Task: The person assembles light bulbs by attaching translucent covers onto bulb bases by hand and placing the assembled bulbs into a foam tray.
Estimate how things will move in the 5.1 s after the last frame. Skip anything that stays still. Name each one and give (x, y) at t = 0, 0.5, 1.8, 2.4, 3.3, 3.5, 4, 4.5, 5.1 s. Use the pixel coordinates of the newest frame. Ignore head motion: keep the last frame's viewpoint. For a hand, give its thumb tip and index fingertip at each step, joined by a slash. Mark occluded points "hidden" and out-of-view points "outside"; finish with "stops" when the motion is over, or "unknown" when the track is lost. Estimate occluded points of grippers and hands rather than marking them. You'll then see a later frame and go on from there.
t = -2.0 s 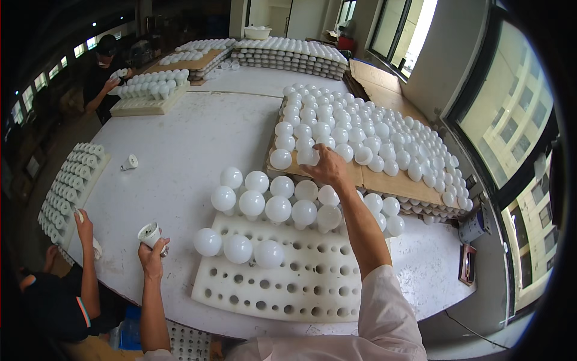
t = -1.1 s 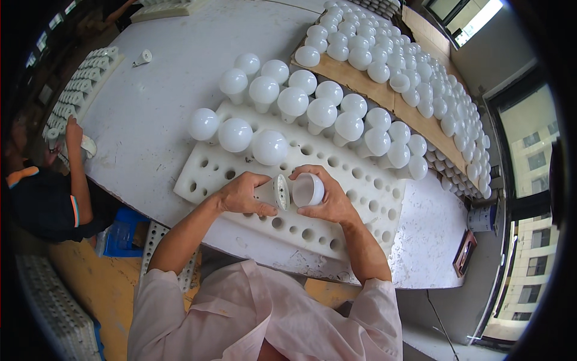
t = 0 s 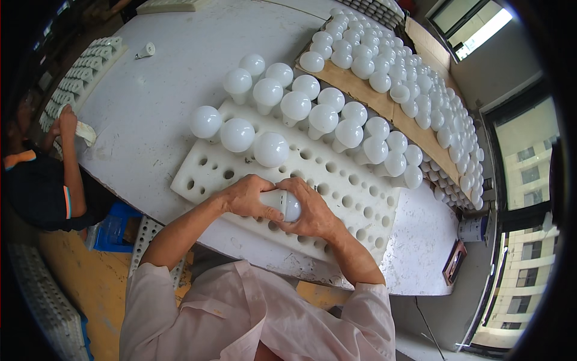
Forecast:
translucent bulb cover: (291, 207) (289, 219) (306, 166) stops
translucent bulb cover: hidden hidden hidden (385, 83) (384, 157) (359, 189) (307, 215) (302, 215) (296, 226)
white LED bulb base: hidden hidden (173, 116) (173, 116) (179, 170) (258, 208) (279, 214) (277, 215) (278, 220)
left hand: (278, 220)/(276, 203) (291, 222)/(279, 209) (279, 207)/(278, 196) (184, 133)/(174, 109) (194, 192)/(197, 168) (261, 235)/(268, 202) (277, 237)/(282, 210) (279, 239)/(277, 214) (284, 243)/(277, 214)
right hand: (279, 222)/(279, 185) (275, 219)/(275, 202) (308, 183)/(318, 158) (380, 92)/(395, 75) (379, 173)/(387, 134) (351, 210)/(361, 166) (294, 239)/(296, 195) (290, 240)/(291, 195) (282, 237)/(279, 210)

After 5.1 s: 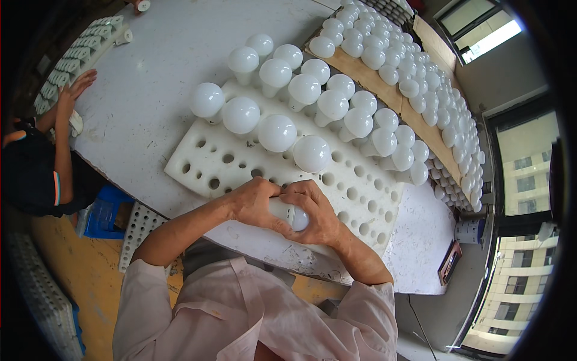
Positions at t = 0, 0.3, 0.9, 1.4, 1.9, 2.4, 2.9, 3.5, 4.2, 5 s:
translucent bulb cover: (299, 218) (299, 221) (304, 196) (305, 192) (344, 161) (345, 173) stops
white LED bulb base: (281, 210) (280, 213) (279, 200) (278, 199) (331, 177) hidden hidden hidden hidden hidden
translucent bulb cover: hidden hidden hidden hidden hidden hidden hidden hidden (412, 96) (355, 162)
left hand: (286, 235)/(278, 203) (289, 236)/(276, 211) (295, 193)/(288, 206) (283, 167)/(303, 196) (280, 195)/(290, 201) (289, 237)/(290, 229) (238, 214)/(239, 208) (231, 217)/(232, 205) (237, 215)/(238, 204) (302, 208)/(300, 162)
right hand: (283, 228)/(282, 199) (282, 227)/(281, 209) (284, 217)/(301, 176) (287, 214)/(305, 165) (338, 185)/(356, 155) (354, 181)/(364, 162) (385, 151)/(397, 140) (404, 101)/(408, 91) (409, 108)/(412, 104) (345, 186)/(367, 146)

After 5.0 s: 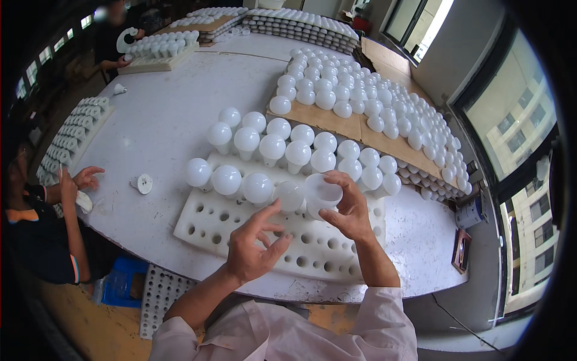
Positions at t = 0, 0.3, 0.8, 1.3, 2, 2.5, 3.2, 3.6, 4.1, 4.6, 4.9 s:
translucent bulb cover: (322, 193) (298, 213) (296, 216) (300, 211) (365, 194) (363, 200) (306, 258) (299, 262) (295, 267) (291, 274) (294, 252)
white LED bulb base: (142, 183) (142, 183) (142, 183) (142, 183) (143, 154) (142, 186) (275, 260) (274, 262) (273, 265) (270, 266) (268, 253)
left hand: (288, 240)/(277, 205) (301, 228)/(289, 201) (288, 227)/(289, 212) (274, 227)/(276, 211) (153, 155)/(138, 163) (143, 190)/(144, 181) (279, 281)/(280, 258) (280, 282)/(277, 261) (283, 285)/(279, 264) (281, 287)/(274, 268) (285, 259)/(280, 262)
right hand: (320, 214)/(328, 177) (297, 233)/(303, 197) (291, 237)/(301, 195) (297, 230)/(308, 190) (370, 210)/(378, 175) (364, 219)/(371, 178) (302, 279)/(302, 238) (295, 284)/(290, 242) (287, 283)/(283, 247) (283, 280)/(279, 268) (282, 269)/(287, 231)

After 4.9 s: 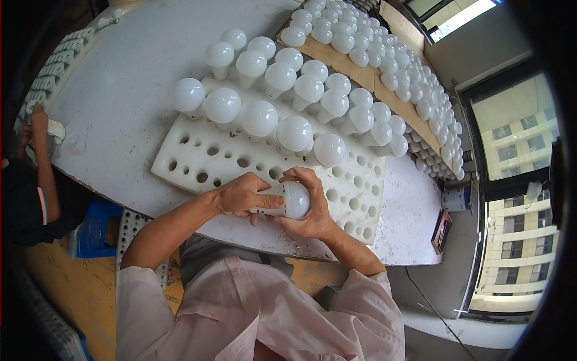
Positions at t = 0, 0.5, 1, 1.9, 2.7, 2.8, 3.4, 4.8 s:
translucent bulb cover: (297, 200) (305, 213) (360, 158) (357, 164) stops
white LED bulb base: (271, 199) (282, 208) hidden hidden hidden hidden hidden hidden
translucent bulb cover: hidden hidden hidden hidden (348, 51) (354, 52) (414, 86) (294, 199)
white LED bulb base: hidden hidden hidden hidden (143, 74) (143, 74) (133, 67) (257, 213)
left hand: (284, 207)/(274, 209) (283, 203)/(278, 209) (264, 194)/(261, 186) (239, 179)/(238, 177) (243, 173)/(243, 167) (246, 171)/(246, 166) (144, 93)/(130, 84) (259, 231)/(256, 201)
right hand: (277, 218)/(291, 174) (286, 233)/(296, 197) (345, 173)/(362, 145) (358, 34)/(366, 26) (337, 50)/(343, 39) (343, 53)/(350, 41) (420, 82)/(414, 73) (285, 231)/(285, 181)

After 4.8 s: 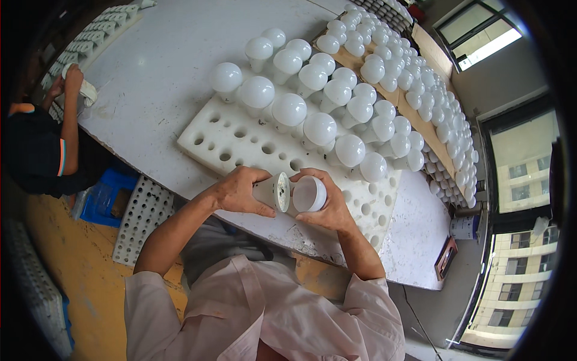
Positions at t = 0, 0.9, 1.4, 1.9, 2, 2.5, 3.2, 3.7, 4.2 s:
translucent bulb cover: (308, 194) (295, 202) (287, 213) (294, 226) (290, 211) (384, 208) (395, 178) stops
white LED bulb base: (273, 191) (274, 193) (267, 199) (270, 208) (269, 200) (364, 200) hidden hidden hidden
left hand: (270, 216)/(271, 188) (273, 222)/(270, 195) (282, 223)/(269, 201) (287, 226)/(272, 215) (286, 212)/(274, 213) (247, 183)/(252, 177) (186, 131)/(185, 123) (194, 148)/(191, 139) (189, 156)/(186, 144)
right hand: (295, 220)/(303, 173) (282, 224)/(287, 176) (274, 221)/(275, 186) (276, 224)/(278, 212) (274, 219)/(279, 193) (360, 212)/(402, 192) (399, 206)/(407, 198) (388, 201)/(384, 197) (401, 113)/(413, 96)

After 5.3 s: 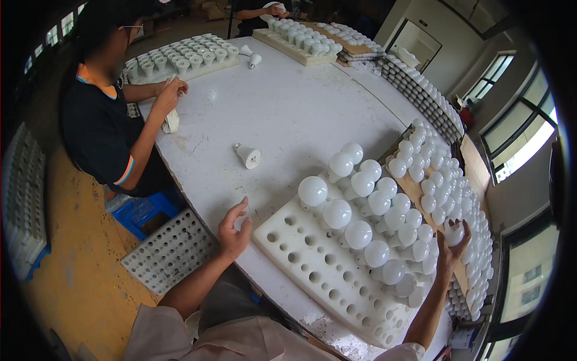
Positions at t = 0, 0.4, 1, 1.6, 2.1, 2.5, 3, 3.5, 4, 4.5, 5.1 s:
translucent bulb cover: (453, 234) (367, 312) (363, 298) (348, 305) (337, 308) (331, 314) (328, 310) (428, 332) (424, 313) hidden hidden
white LED bulb base: (248, 156) (263, 178) (309, 269) (330, 297) (326, 300) (323, 304) (318, 300) (415, 321) hidden hidden hidden
left hand: (248, 217)/(248, 201) (251, 181)/(261, 164) (296, 287)/(307, 264) (316, 314)/(327, 293) (313, 315)/(321, 296) (315, 319)/(320, 299) (320, 314)/(309, 303) (316, 277)/(318, 270) (299, 243)/(298, 240) (291, 239)/(290, 233) (300, 247)/(298, 241)
right hand: (441, 237)/(463, 223) (351, 323)/(374, 298) (347, 312)/(366, 282) (332, 322)/(348, 289) (319, 322)/(337, 286) (313, 318)/(329, 291) (313, 311)/(320, 299) (409, 327)/(438, 325) (420, 322)/(444, 312) (363, 359)/(369, 342) (432, 212)/(442, 203)

